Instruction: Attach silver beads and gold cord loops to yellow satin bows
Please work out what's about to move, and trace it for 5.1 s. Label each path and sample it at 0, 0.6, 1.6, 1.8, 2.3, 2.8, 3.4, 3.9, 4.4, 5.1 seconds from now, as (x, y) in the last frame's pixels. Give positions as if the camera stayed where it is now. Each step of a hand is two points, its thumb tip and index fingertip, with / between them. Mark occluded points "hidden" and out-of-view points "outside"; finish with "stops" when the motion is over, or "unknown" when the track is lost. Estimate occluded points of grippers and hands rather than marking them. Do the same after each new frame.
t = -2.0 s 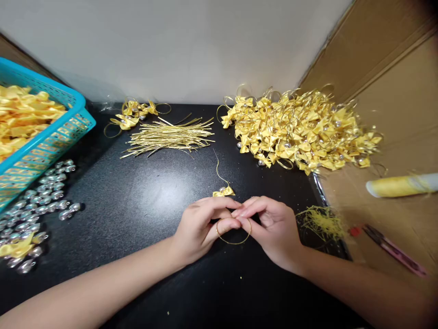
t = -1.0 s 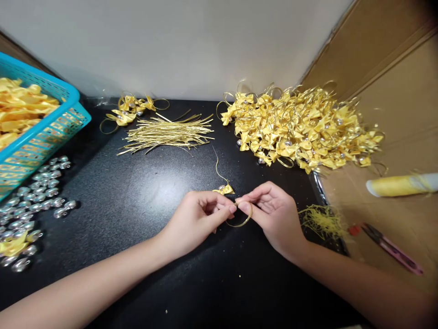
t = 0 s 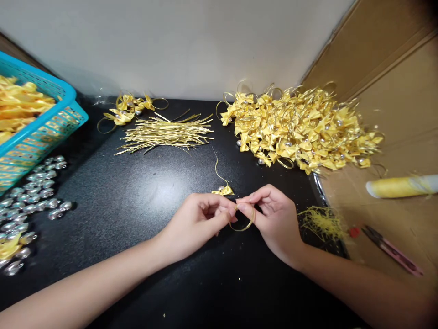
gold cord loop: (242, 218) (236, 217) (238, 211) (235, 210) (236, 209) (236, 208) (233, 209) (232, 208) (230, 212) (207, 170)
yellow satin bow with silver bead and thread: (223, 191) (223, 191) (222, 193) (226, 199) (230, 198) (229, 197) (229, 200) (226, 206) (230, 206) (214, 182)
left hand: (236, 212)/(238, 219) (234, 211)/(234, 220) (221, 203)/(215, 192) (220, 200)/(220, 203) (230, 200)/(226, 202) (237, 205)/(228, 205) (233, 205)/(224, 218) (227, 209)/(218, 223) (230, 216)/(224, 227) (212, 178)/(209, 191)
right hand: (238, 205)/(247, 205) (238, 207)/(238, 201) (241, 202)/(242, 208) (239, 202)/(239, 208) (238, 199)/(239, 205) (239, 200)/(241, 208) (237, 201)/(238, 207) (245, 200)/(238, 199) (236, 202)/(229, 199) (238, 231)/(234, 237)

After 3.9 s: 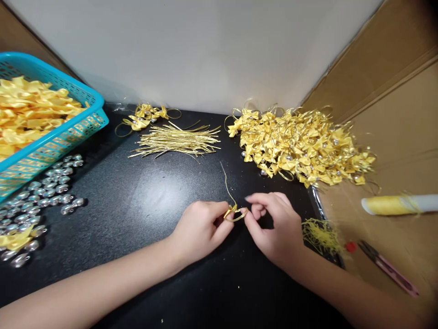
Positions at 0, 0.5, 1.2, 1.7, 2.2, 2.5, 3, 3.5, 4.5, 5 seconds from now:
gold cord loop: (235, 215) (233, 218) (215, 177) (203, 188) (200, 197) (201, 193) (214, 196) (213, 198) (212, 200) (213, 202)
yellow satin bow with silver bead and thread: (231, 211) (235, 212) (221, 188) (217, 193) (214, 207) (216, 203) (228, 202) stops
left hand: (230, 215)/(222, 228) (233, 222)/(227, 232) (219, 184)/(215, 197) (218, 194)/(213, 203) (214, 205)/(207, 217) (213, 202)/(208, 209) (227, 202)/(220, 208) (227, 205)/(220, 215) (228, 207)/(222, 218) (228, 208)/(224, 219)
right hand: (249, 207)/(242, 205) (240, 208)/(233, 206) (244, 233)/(240, 239) (227, 241)/(226, 242) (221, 230)/(224, 236) (224, 223)/(223, 231) (234, 214)/(231, 221) (235, 216)/(233, 224) (237, 216)/(234, 224) (237, 213)/(235, 221)

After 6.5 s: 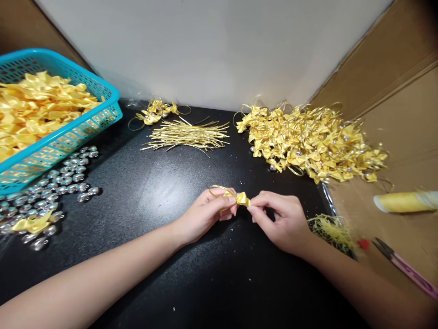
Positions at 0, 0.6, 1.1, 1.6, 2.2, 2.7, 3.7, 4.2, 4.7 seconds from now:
gold cord loop: (220, 191) (222, 192) (220, 193) (219, 195) (219, 196) (219, 194) (222, 192) (222, 194) (224, 200)
right hand: (251, 207)/(250, 216) (250, 202)/(249, 210) (250, 206)/(249, 215) (250, 207)/(249, 216) (251, 211)/(250, 222) (248, 209)/(250, 220) (247, 209)/(249, 219) (245, 207)/(244, 211) (249, 208)/(247, 205)

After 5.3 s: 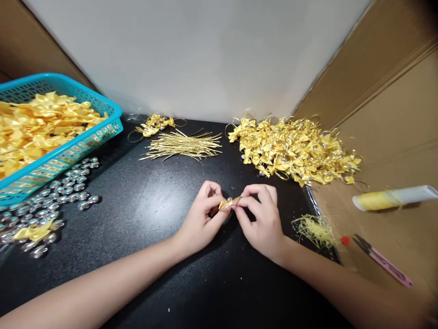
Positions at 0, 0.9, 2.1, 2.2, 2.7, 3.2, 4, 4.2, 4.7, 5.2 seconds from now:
gold cord loop: (231, 203) (230, 198) (224, 190) (223, 190) (225, 193) (222, 190) (222, 192) (220, 196) stops
yellow satin bow with silver bead and thread: (225, 205) (228, 201) (227, 194) (227, 194) (227, 195) (231, 196) (232, 197) (232, 196) (234, 204) (234, 200)
left hand: (231, 205)/(228, 217) (230, 201)/(227, 216) (227, 193)/(221, 208) (226, 193)/(221, 207) (226, 195)/(221, 211) (227, 193)/(227, 208) (227, 194)/(221, 212) (231, 197)/(230, 195) (235, 206)/(229, 205) (233, 203)/(229, 202)
right hand: (238, 203)/(234, 207) (235, 207)/(233, 203) (256, 195)/(258, 198) (260, 193)/(260, 195) (267, 196)/(270, 199) (245, 200)/(242, 203) (241, 206)/(237, 210) (249, 199)/(245, 202) (240, 200)/(237, 204) (242, 204)/(238, 205)

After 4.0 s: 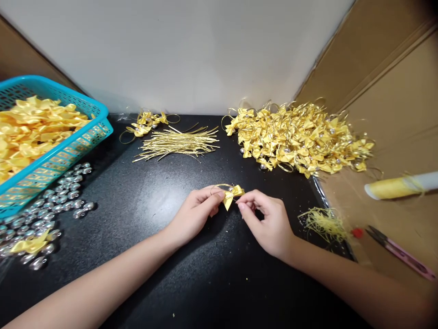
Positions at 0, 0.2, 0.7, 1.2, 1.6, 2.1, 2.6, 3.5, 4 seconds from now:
left hand: (226, 193)/(221, 211) (231, 196)/(230, 193) (236, 205)/(229, 203) (233, 202)/(229, 200) (230, 198)/(231, 196) stops
right hand: (242, 204)/(238, 209) (250, 196)/(246, 200) (240, 198)/(237, 203) (243, 203)/(239, 204) (242, 204)/(235, 209) stops

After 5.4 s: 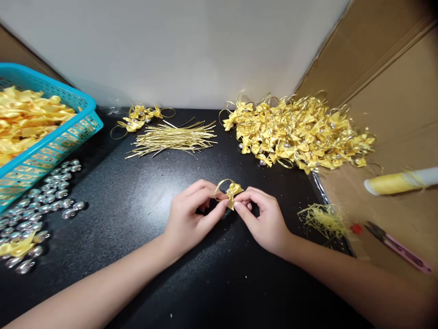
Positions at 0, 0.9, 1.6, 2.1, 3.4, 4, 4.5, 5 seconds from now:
gold cord loop: (224, 189) (220, 185) (223, 188) (224, 191) (221, 221) (220, 230) stops
yellow satin bow with silver bead and thread: (233, 194) (230, 196) (230, 195) (231, 195) (236, 214) stops
left hand: (226, 201)/(226, 202) (225, 194)/(222, 200) (226, 201)/(226, 204) (222, 200)/(221, 192) (230, 212)/(230, 216) (229, 214)/(227, 221) stops
right hand: (236, 202)/(234, 208) (235, 203)/(233, 210) (236, 202)/(233, 209) (237, 201)/(234, 208) (237, 207)/(237, 217) stops

